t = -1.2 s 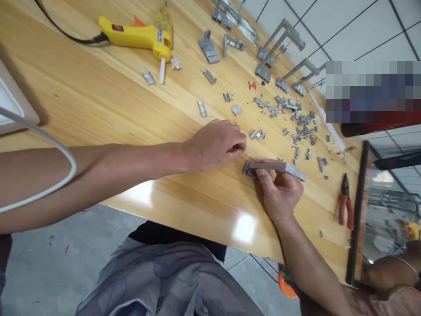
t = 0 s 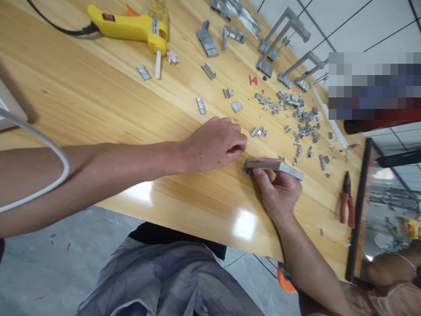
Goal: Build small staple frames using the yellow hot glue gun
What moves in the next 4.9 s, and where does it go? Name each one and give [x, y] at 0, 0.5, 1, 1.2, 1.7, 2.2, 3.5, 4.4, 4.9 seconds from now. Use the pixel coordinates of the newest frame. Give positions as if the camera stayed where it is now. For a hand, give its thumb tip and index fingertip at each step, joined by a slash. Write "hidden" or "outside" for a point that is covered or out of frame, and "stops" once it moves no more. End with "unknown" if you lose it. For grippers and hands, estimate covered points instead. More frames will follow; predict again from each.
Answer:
L-shaped staple frame arm: [273, 165] [272, 165] [271, 165] [272, 165] [272, 165] [273, 165] [263, 159] stops
left hand: [236, 147]/[237, 154] [236, 147]/[236, 155] [236, 147]/[236, 155] [240, 152]/[241, 156] [245, 170]/[261, 164] [251, 169]/[259, 164] [248, 163]/[249, 163] stops
right hand: [255, 167]/[252, 165] [255, 167]/[252, 166] [255, 166]/[252, 166] [255, 167]/[252, 166] [255, 167]/[251, 167] [253, 167]/[249, 165] [272, 164]/[270, 157] [258, 175]/[256, 167] [255, 175]/[251, 165]

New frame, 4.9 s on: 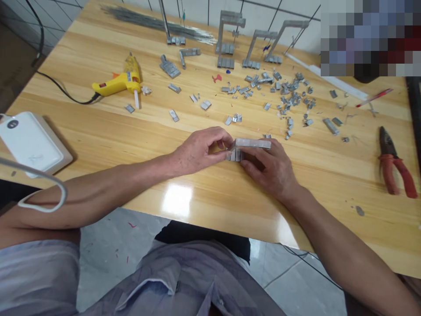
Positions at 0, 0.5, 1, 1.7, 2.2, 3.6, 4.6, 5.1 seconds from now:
left hand: [228, 151]/[228, 149] [229, 152]/[229, 148] [229, 152]/[229, 149] [228, 152]/[228, 149] [227, 152]/[227, 149] [226, 152]/[227, 149] [227, 151]/[227, 149] [226, 151]/[225, 140]
right hand: [243, 160]/[237, 152] [237, 165]/[233, 155] [237, 166]/[231, 157] [238, 165]/[232, 157] [238, 165]/[231, 157] [248, 157]/[246, 150] [243, 159]/[239, 150] [242, 160]/[240, 149]

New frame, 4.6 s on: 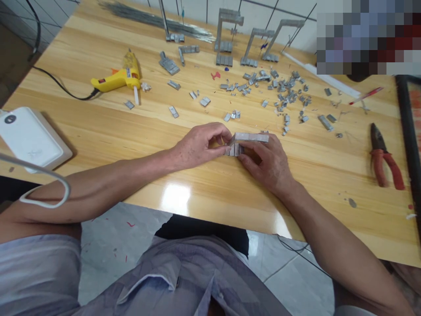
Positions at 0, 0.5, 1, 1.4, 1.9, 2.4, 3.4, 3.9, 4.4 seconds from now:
left hand: [226, 147]/[226, 144] [226, 147]/[224, 135] [224, 156]/[230, 136] [222, 155]/[229, 137] [221, 146]/[224, 140] [216, 141]/[217, 146] [210, 130]/[219, 135] [212, 127]/[222, 128] [219, 128]/[222, 133]
right hand: [241, 154]/[237, 145] [241, 155]/[239, 145] [239, 156]/[239, 145] [239, 156]/[239, 145] [257, 145]/[250, 149] [258, 145]/[258, 150] [276, 140]/[267, 144] [268, 139]/[267, 148] [283, 136]/[280, 143]

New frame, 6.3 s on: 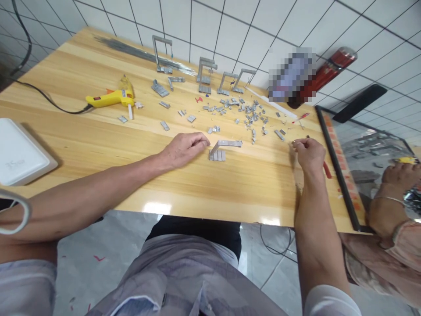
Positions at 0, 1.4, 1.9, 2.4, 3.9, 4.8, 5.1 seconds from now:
L-shaped staple frame arm: [225, 143] [225, 143] [225, 143] [225, 143] [235, 145] stops
left hand: [205, 144]/[207, 149] [206, 143]/[207, 149] [207, 143]/[207, 149] [211, 139]/[210, 131] [235, 148]/[231, 146] stops
right hand: [296, 144]/[293, 144] [242, 138]/[238, 148] [251, 132]/[234, 145] [247, 144]/[248, 141] [238, 146]/[241, 150] [237, 149]/[240, 148] [236, 150]/[238, 148]

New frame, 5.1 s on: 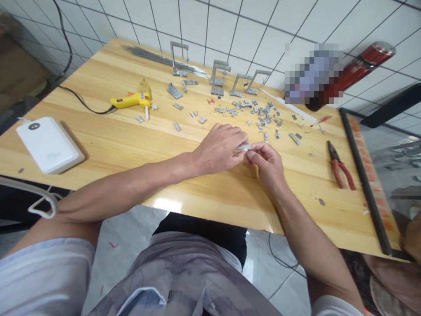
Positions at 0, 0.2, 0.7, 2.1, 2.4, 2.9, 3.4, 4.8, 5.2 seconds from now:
left hand: [241, 151]/[240, 150] [240, 150]/[240, 150] [239, 149]/[240, 150] [239, 149]/[241, 149] [242, 150]/[241, 150] [241, 152]/[241, 149] [241, 149]/[239, 150] [230, 127]/[228, 134] [217, 125]/[195, 139]
right hand: [245, 153]/[248, 151] [244, 153]/[246, 152] [242, 154]/[243, 153] [247, 152]/[247, 152] [247, 152]/[248, 151] [248, 151]/[249, 150] [251, 150]/[251, 151] [256, 144]/[253, 148] [240, 157]/[238, 155]

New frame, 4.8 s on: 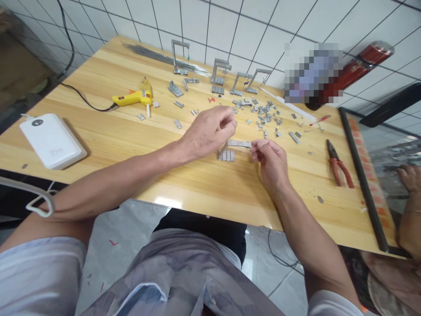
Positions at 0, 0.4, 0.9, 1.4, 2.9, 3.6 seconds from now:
L-shaped staple frame arm: [236, 143] [235, 143] [235, 143] [239, 144] [213, 76] [201, 83]
flat staple base block: [226, 155] [226, 155] [226, 155] [228, 156] [208, 98] [196, 100]
left hand: [230, 125]/[229, 132] [217, 123]/[195, 136] [214, 122]/[207, 140] [214, 123]/[209, 141] [224, 146]/[214, 155] [225, 146]/[221, 155]
right hand: [256, 141]/[253, 146] [240, 155]/[238, 152] [229, 159]/[227, 150] [230, 159]/[229, 152] [211, 103]/[212, 101] [199, 104]/[201, 101]

